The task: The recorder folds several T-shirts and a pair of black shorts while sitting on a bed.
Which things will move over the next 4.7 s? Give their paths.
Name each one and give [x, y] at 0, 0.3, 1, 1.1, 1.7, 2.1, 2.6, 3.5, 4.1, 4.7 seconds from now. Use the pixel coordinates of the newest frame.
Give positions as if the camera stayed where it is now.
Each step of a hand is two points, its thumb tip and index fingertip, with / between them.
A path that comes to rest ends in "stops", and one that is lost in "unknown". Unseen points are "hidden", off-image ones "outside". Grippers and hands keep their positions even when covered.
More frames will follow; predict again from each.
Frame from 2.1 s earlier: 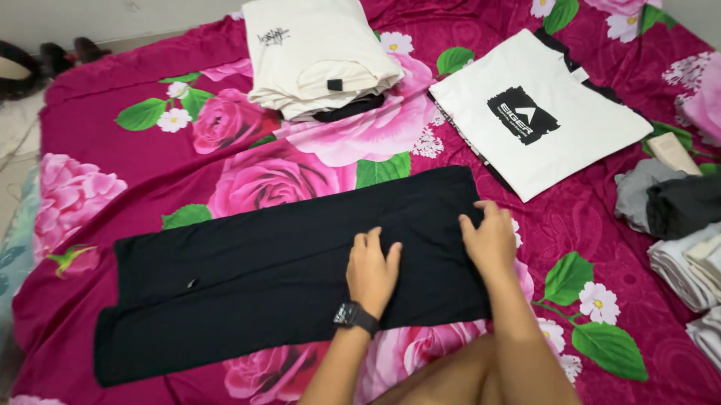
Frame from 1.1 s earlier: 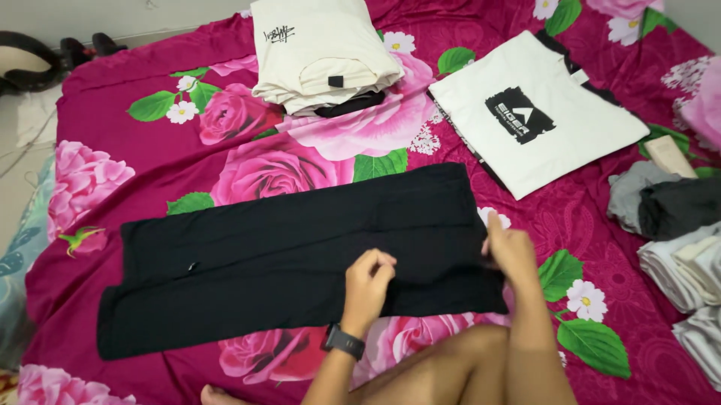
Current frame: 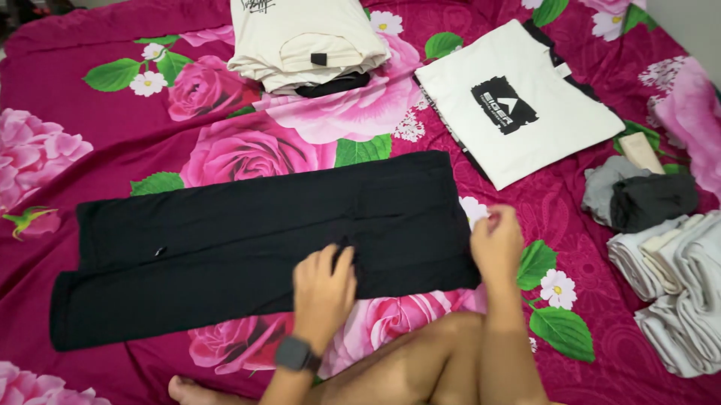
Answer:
black T-shirt with striped print: [276, 247] [271, 248] [269, 265] [272, 266] [271, 274] stops
left hand: [351, 271]/[342, 246] [307, 304]/[286, 272] [305, 328]/[306, 316] [306, 333]/[303, 324] [302, 317]/[290, 289] [293, 308]/[275, 270] [184, 323]/[162, 283] [194, 311]/[183, 276] [179, 297]/[149, 262] [231, 319]/[219, 295]
right hand: [476, 219]/[484, 212] [471, 265]/[482, 268] [497, 274]/[498, 281] [500, 274]/[499, 280] [409, 282]/[419, 255] [354, 289]/[376, 247] [361, 289]/[381, 247] [358, 291]/[377, 250] [353, 294]/[372, 254] [355, 307]/[371, 308]

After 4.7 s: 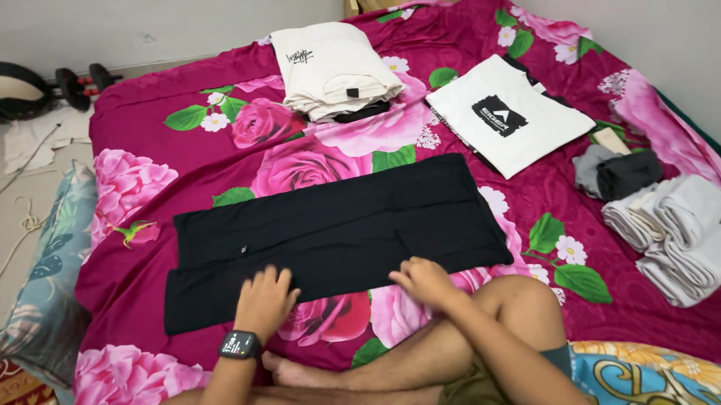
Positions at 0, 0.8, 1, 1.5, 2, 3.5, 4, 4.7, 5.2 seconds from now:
black T-shirt with striped print: [336, 239] [332, 236] [329, 236] [310, 236] [293, 220] [417, 206] [414, 212] [412, 240] [414, 231]
left hand: [293, 293]/[281, 273] [225, 294]/[202, 296] [201, 294]/[159, 294] [184, 286]/[167, 285] [218, 267]/[209, 253] [485, 248]/[482, 220] [364, 282]/[349, 249] [370, 308]/[364, 302] [351, 196]/[345, 186]
right hand: [395, 277]/[407, 278] [428, 267]/[435, 266] [404, 261]/[413, 256] [264, 211]/[266, 220] [201, 242]/[223, 216] [461, 182]/[467, 169] [471, 222]/[491, 204] [461, 219]/[469, 203] [442, 180]/[439, 171]

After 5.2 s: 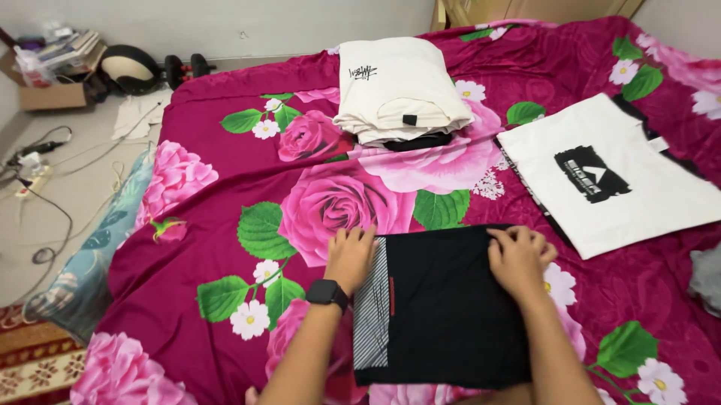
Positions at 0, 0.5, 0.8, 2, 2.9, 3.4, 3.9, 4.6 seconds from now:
left hand: [376, 246]/[372, 232] [364, 250]/[360, 240] [365, 254]/[360, 241] [365, 240]/[363, 237] [349, 234]/[349, 233] [366, 240]/[357, 230] [413, 297]/[390, 257] [413, 380]/[395, 328]
right hand: [494, 244]/[493, 232] [500, 245]/[500, 240] [499, 251]/[500, 242] [505, 250]/[503, 235] [500, 242]/[501, 234] [489, 241]/[500, 223] [441, 284]/[449, 250] [433, 363]/[454, 306]

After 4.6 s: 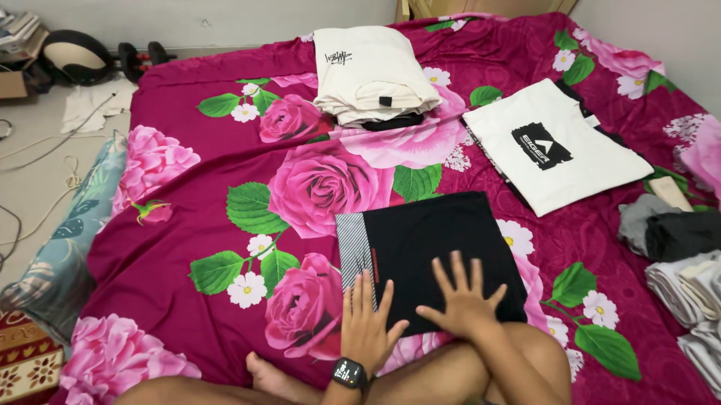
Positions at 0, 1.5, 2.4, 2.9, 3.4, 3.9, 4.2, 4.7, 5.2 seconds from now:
black T-shirt with striped print: [428, 264] [428, 264] [428, 264] [428, 264] [428, 264] [420, 263] [425, 264] [431, 295] [434, 295]
left hand: [407, 323]/[388, 280] [374, 350]/[371, 344] [378, 331]/[334, 288] [401, 242]/[391, 215] [382, 221]/[370, 199] [351, 217]/[345, 204] [348, 219]/[343, 213] [366, 297]/[362, 293] [352, 319]/[326, 285]
right hand: [421, 311]/[437, 262] [465, 311]/[473, 302] [392, 275]/[389, 239] [414, 238]/[423, 212] [454, 209]/[471, 186] [464, 214]/[471, 196] [477, 226]/[475, 208] [479, 318]/[484, 263] [396, 301]/[390, 285]

